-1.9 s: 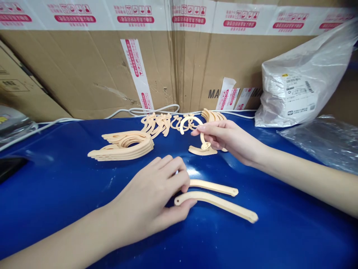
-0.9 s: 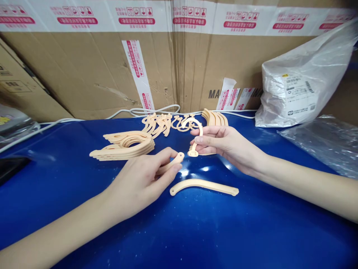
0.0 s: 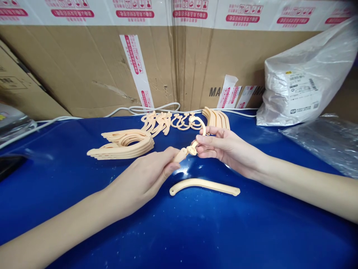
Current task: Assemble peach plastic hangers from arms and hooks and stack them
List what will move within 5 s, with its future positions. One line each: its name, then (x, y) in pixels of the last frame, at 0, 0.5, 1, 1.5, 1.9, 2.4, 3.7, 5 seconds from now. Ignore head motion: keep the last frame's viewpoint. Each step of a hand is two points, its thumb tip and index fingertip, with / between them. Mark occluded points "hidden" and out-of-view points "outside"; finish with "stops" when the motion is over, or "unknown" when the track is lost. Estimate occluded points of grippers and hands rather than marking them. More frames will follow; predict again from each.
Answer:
peach plastic hanger hook: (202, 129) (199, 135) (201, 134) (202, 133) (202, 135) (201, 137) (192, 146) (179, 134)
long peach hanger arm: (176, 158) (178, 162) (179, 161) (180, 164) (180, 166) (181, 171) (148, 174) (152, 194)
long peach hanger arm: (205, 184) (205, 184) (205, 184) (205, 184) (205, 184) (205, 184) (205, 184) (198, 168)
left hand: (178, 162)/(171, 173) (176, 167)/(183, 164) (176, 167)/(182, 158) (177, 170)/(181, 160) (177, 172)/(181, 162) (175, 177)/(184, 163) (186, 173)/(180, 185) (178, 157)/(179, 159)
right hand: (196, 138)/(200, 136) (194, 143)/(196, 141) (195, 143)/(198, 139) (192, 145)/(201, 135) (191, 146)/(196, 128) (190, 149)/(190, 128) (191, 167)/(202, 156) (191, 181)/(200, 177)

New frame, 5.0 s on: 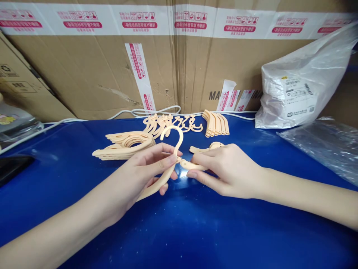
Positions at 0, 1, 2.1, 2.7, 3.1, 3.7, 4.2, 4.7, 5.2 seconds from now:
peach plastic hanger hook: (180, 134) (186, 136) (191, 141) (198, 148) (201, 152) (212, 149) (239, 140) (230, 144) (221, 148)
long peach hanger arm: (157, 185) (160, 185) (169, 181) (150, 177) (154, 177) (172, 178) (249, 174) (249, 179) (250, 183)
long peach hanger arm: (197, 167) (202, 168) (203, 170) (206, 158) (206, 161) (218, 152) (240, 132) (232, 138) (224, 144)
small peach hanger end clip: (202, 150) (202, 150) (202, 150) (202, 150) (202, 150) (202, 150) (202, 150) (219, 147) (187, 168)
small peach hanger end clip: (213, 146) (213, 146) (213, 146) (213, 146) (213, 146) (213, 146) (213, 146) (224, 144) (188, 162)
left hand: (179, 154)/(179, 157) (186, 166)/(184, 169) (188, 166)/(190, 171) (193, 177)/(185, 177) (194, 184)/(190, 185) (218, 186)/(208, 180) (238, 182)/(225, 179) (219, 179)/(217, 153) (173, 213)/(186, 174)
right hand: (189, 175)/(198, 173) (190, 175)/(204, 174) (192, 175)/(207, 180) (193, 181)/(203, 152) (195, 187)/(191, 141) (223, 164)/(215, 164) (249, 138)/(241, 141) unknown

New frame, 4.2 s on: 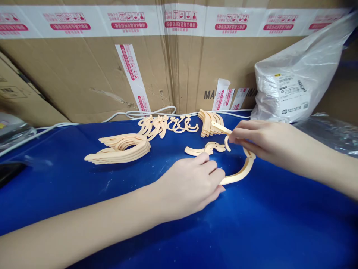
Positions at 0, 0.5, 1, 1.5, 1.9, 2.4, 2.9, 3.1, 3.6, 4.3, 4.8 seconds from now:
peach plastic hanger hook: (228, 142) (219, 146) (211, 150) (210, 150) (249, 136) (235, 159) (225, 180) (204, 163) (201, 156) (201, 151) (200, 152)
long peach hanger arm: (236, 177) (237, 182) (238, 186) (226, 185) (217, 183) (219, 224) (220, 258) (207, 214) (199, 181) (198, 178) (196, 182)
long peach hanger arm: (230, 133) (223, 139) (215, 146) (216, 147) (256, 139) (273, 178) (236, 167) (219, 149) (207, 146) (205, 143) (204, 143)
small peach hanger end clip: (199, 152) (204, 151) (169, 174) (172, 170) (173, 173) (172, 173) (169, 183) (162, 187) (164, 174) (172, 183) (175, 185)
small peach hanger end clip: (210, 146) (210, 147) (174, 166) (178, 167) (179, 169) (177, 169) (176, 174) (166, 169) stops
left hand: (224, 187)/(213, 183) (206, 184)/(206, 156) (156, 223)/(171, 180) (173, 171)/(178, 171) (174, 173)/(175, 181) (175, 176)/(182, 176) (175, 183)/(175, 192) (170, 181)/(173, 174) (171, 175)/(162, 185) (183, 189)/(174, 187) (182, 187)/(173, 186)

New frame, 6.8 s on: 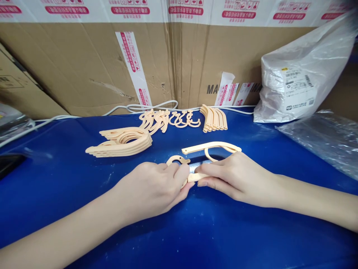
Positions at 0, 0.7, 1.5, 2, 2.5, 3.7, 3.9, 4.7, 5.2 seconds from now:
peach plastic hanger hook: (207, 152) (202, 141) (202, 142) (204, 137) (205, 137) (195, 155) (193, 160) (180, 157) (177, 157)
long peach hanger arm: (206, 176) (207, 170) (208, 178) (201, 178) (202, 174) (199, 179) (197, 182) (164, 143) (165, 142)
long peach hanger arm: (213, 145) (204, 133) (204, 135) (210, 133) (213, 132) (202, 147) (200, 151) (178, 178) (174, 172)
small peach hanger end clip: (185, 180) (174, 163) (162, 145) (189, 152) (199, 162) (182, 162) (183, 160) (178, 145) (176, 144)
small peach hanger end clip: (177, 158) (177, 158) (177, 158) (177, 158) hidden hidden hidden (199, 157) (212, 177)
left hand: (190, 179)/(177, 183) (184, 170)/(175, 180) (177, 181)/(189, 178) (163, 176)/(183, 176) (185, 177)/(183, 169) (174, 164)/(179, 163) (173, 163)/(178, 162) (174, 152)/(173, 140) (171, 150)/(170, 138)
right hand: (202, 182)/(204, 184) (220, 153)/(215, 155) (217, 147)/(205, 144) (215, 147)/(207, 143) (215, 147)/(210, 141) (210, 165)/(203, 161) (209, 173)/(201, 165) (202, 182)/(191, 162) (210, 159)/(199, 152)

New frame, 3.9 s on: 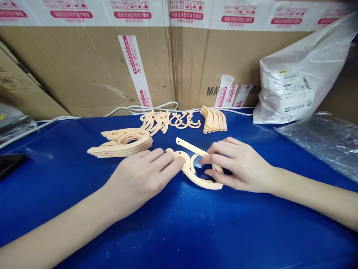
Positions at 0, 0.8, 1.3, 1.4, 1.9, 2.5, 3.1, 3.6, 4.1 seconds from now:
peach plastic hanger hook: (194, 160) (181, 157) (178, 157) (177, 158) (178, 161) (174, 158) hidden hidden hidden
long peach hanger arm: (197, 181) (166, 144) (167, 143) (168, 144) (169, 149) (169, 148) (164, 148) (165, 148) (167, 149)
long peach hanger arm: (200, 152) (179, 177) (175, 172) (174, 172) (176, 174) (173, 170) (179, 171) (180, 167) (182, 168)
small peach hanger end clip: (184, 160) (179, 146) (177, 145) (178, 146) (179, 151) (178, 150) hidden hidden hidden
small peach hanger end clip: hidden (199, 157) (212, 176) (221, 171) (229, 175) (210, 154) (210, 156) (207, 159) (208, 163)
left hand: (174, 163)/(179, 162) (175, 153)/(175, 141) (172, 150)/(171, 139) (172, 151)/(172, 142) (167, 153)/(172, 152) (170, 152)/(172, 150) (188, 175)/(183, 172) (185, 170)/(184, 171) (188, 171)/(189, 168)
right hand: (209, 172)/(201, 165) (202, 181)/(191, 161) (209, 159)/(199, 152) (211, 157)/(198, 151) (206, 165)/(213, 158) (207, 157)/(210, 156) (210, 158)/(215, 158) (206, 164)/(207, 164) (203, 168)/(209, 176)

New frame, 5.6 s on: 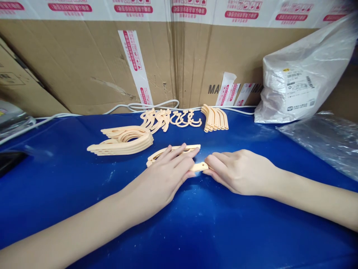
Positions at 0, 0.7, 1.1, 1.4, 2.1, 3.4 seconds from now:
peach plastic hanger hook: hidden hidden (178, 159) (179, 154) (181, 155) (197, 164)
long peach hanger arm: (171, 149) (171, 149) (170, 144) (169, 143) (164, 143) (180, 176)
long peach hanger arm: (187, 169) (188, 171) (186, 184) (184, 189) (185, 196) (206, 178)
small peach hanger end clip: hidden hidden (184, 144) (182, 142) (179, 142) (188, 157)
small peach hanger end clip: (211, 168) (213, 178) (214, 184) (196, 167) (196, 191) (201, 157)
left hand: (192, 172)/(197, 167) (193, 174)/(196, 171) (183, 163)/(187, 158) (179, 159)/(183, 149) (181, 160)/(180, 149) (174, 162)/(186, 153)
right hand: (207, 171)/(214, 171) (206, 173)/(215, 172) (219, 188)/(218, 192) (216, 188)/(204, 191) (217, 205)/(203, 206) (212, 160)/(209, 160)

